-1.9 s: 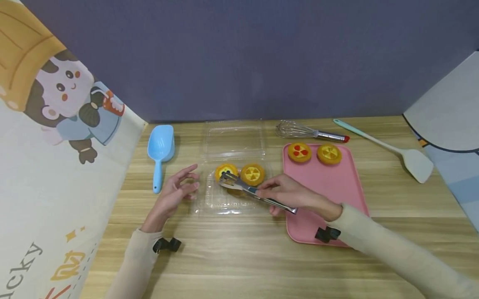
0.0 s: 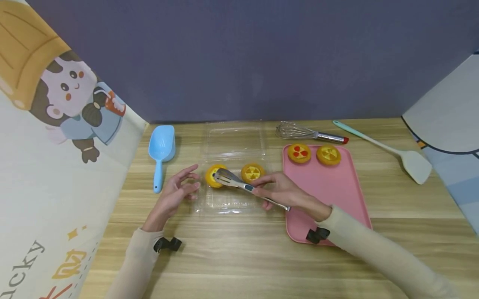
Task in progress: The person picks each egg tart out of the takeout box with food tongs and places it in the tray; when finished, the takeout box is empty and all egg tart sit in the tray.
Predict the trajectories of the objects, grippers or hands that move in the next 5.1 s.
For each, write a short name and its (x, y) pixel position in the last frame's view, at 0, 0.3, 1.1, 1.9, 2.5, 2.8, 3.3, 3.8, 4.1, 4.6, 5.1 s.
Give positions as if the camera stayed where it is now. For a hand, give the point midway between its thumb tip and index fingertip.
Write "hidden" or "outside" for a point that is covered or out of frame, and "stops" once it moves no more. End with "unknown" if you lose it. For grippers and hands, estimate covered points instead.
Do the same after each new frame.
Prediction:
metal food tongs: (251, 189) (258, 187) (308, 182) (343, 199) (338, 202) (337, 203) (349, 210) (346, 209) (337, 207) (314, 195) (280, 199)
egg tart with blueberries: (217, 176) (222, 172) (270, 156) (304, 171) (300, 177) (299, 177) (301, 180) (295, 177) stops
right hand: (253, 190) (262, 189) (316, 184) (353, 201) (346, 203) (346, 204) (357, 210) (352, 208) (342, 207) (319, 195) (281, 199)

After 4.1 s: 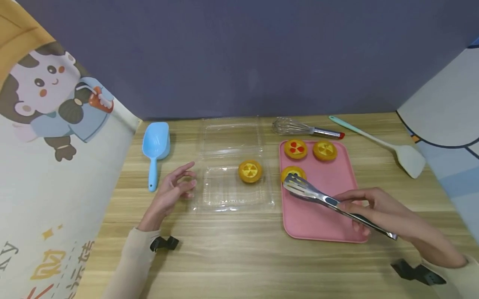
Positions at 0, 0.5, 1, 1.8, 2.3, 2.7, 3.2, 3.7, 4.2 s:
metal food tongs: (335, 204) (313, 193) (278, 197) (271, 195) (269, 187) (269, 186) (269, 186) (272, 184) (299, 180)
egg tart with yellow fruit: (251, 171) (251, 171) (251, 171) (248, 172) (245, 172) (243, 171) (240, 169) (240, 164) (268, 154)
right hand: (341, 204) (318, 192) (280, 197) (272, 194) (271, 190) (271, 187) (272, 187) (277, 186) (306, 182)

